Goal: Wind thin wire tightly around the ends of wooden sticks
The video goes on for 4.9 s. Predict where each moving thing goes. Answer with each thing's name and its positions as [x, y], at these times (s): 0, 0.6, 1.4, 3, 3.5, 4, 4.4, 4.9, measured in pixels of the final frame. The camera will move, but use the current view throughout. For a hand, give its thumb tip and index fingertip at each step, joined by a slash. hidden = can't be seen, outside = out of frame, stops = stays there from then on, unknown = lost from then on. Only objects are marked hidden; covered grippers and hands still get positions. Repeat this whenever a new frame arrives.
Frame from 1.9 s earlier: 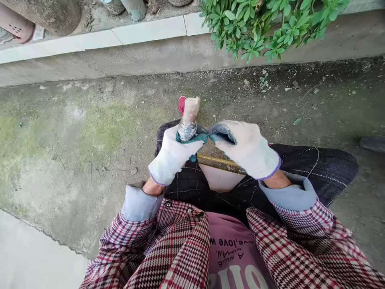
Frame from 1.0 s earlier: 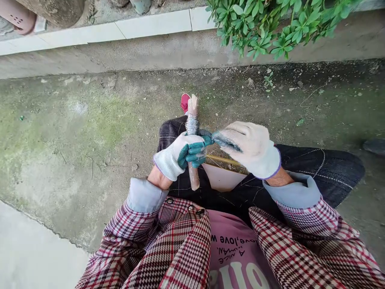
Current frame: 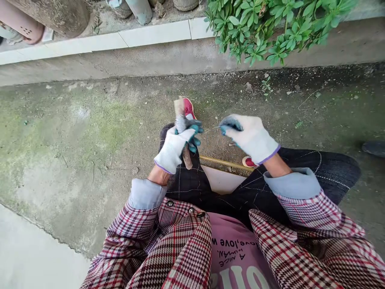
wooden stick with wire coil: [183, 134] [133, 131] [169, 136] [195, 144] [184, 132] [195, 135] [209, 145] [193, 133]
thin metal wire: [211, 128] hidden hidden hidden [199, 147] stops
left hand: [199, 128]/[198, 126] [140, 115]/[136, 118] [180, 121]/[177, 127] [197, 152]/[199, 144] [190, 139]/[189, 135] [198, 142]/[197, 141] [212, 155]/[209, 153] [200, 142]/[196, 138]

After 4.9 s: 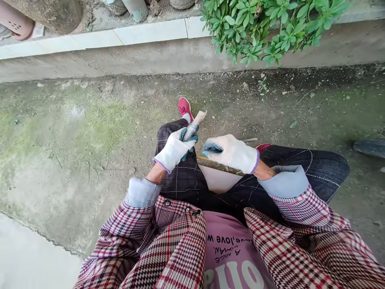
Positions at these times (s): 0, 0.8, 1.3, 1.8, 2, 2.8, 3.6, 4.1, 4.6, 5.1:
wooden stick with wire coil: [189, 132] [177, 131] [178, 134] [181, 128] [191, 133] [202, 142] [189, 143] [188, 142] [187, 140] [190, 140]
thin metal wire: [199, 146] [199, 135] [201, 142] [201, 138] [205, 140] hidden [212, 143] [211, 146] [210, 145] [209, 162]
left hand: [197, 142]/[193, 138] [191, 133]/[192, 128] [191, 130]/[187, 137] [198, 134]/[195, 130] [202, 142]/[200, 134] [211, 155]/[205, 155] [207, 145]/[199, 152] [207, 149]/[197, 156] [207, 148]/[201, 151] [208, 148]/[202, 148]
right hand: [206, 154]/[211, 156] [211, 144]/[204, 147] [211, 147]/[206, 150] [215, 145]/[207, 144] [214, 146]/[209, 150] [212, 150]/[207, 149] [220, 141]/[215, 142] [219, 144]/[213, 141] [216, 148]/[213, 147] [209, 158]/[215, 161]

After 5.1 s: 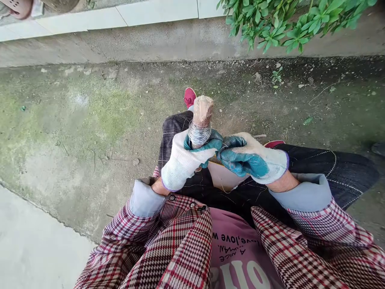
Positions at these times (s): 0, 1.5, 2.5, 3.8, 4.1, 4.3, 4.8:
wooden stick with wire coil: [199, 135] [180, 133] hidden [203, 153] [209, 137] [188, 119] [208, 135]
thin metal wire: [219, 159] [211, 128] [207, 137] [223, 134] [209, 138] [203, 140] [219, 140]
left hand: [218, 144]/[212, 143] [200, 119]/[193, 128] unknown
right hand: [220, 155]/[225, 158] [229, 137]/[225, 140] [223, 149]/[217, 149] [231, 128]/[232, 129] [224, 133]/[225, 135] [215, 151]/[213, 154] [221, 141]/[220, 145]

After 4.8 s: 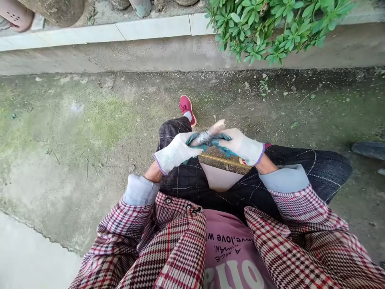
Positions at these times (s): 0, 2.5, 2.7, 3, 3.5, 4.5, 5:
wooden stick with wire coil: [202, 138] hidden [201, 140] [198, 138] [173, 128] [202, 143] [192, 147]
thin metal wire: [212, 143] [211, 156] hidden hidden hidden hidden [216, 130]
right hand: [214, 144]/[213, 148] [216, 154]/[213, 155] [214, 146]/[209, 147] [223, 127]/[217, 124] [234, 117]/[233, 108] [214, 136]/[216, 138] [228, 133]/[229, 138]

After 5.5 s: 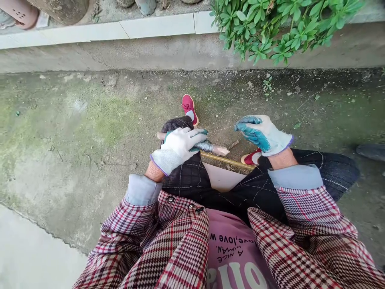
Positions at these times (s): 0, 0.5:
wooden stick with wire coil: [194, 144] [191, 134]
thin metal wire: [221, 129] [205, 148]
left hand: [199, 149]/[207, 140] [194, 141]/[195, 133]
right hand: [234, 126]/[238, 127] [219, 160]/[215, 161]

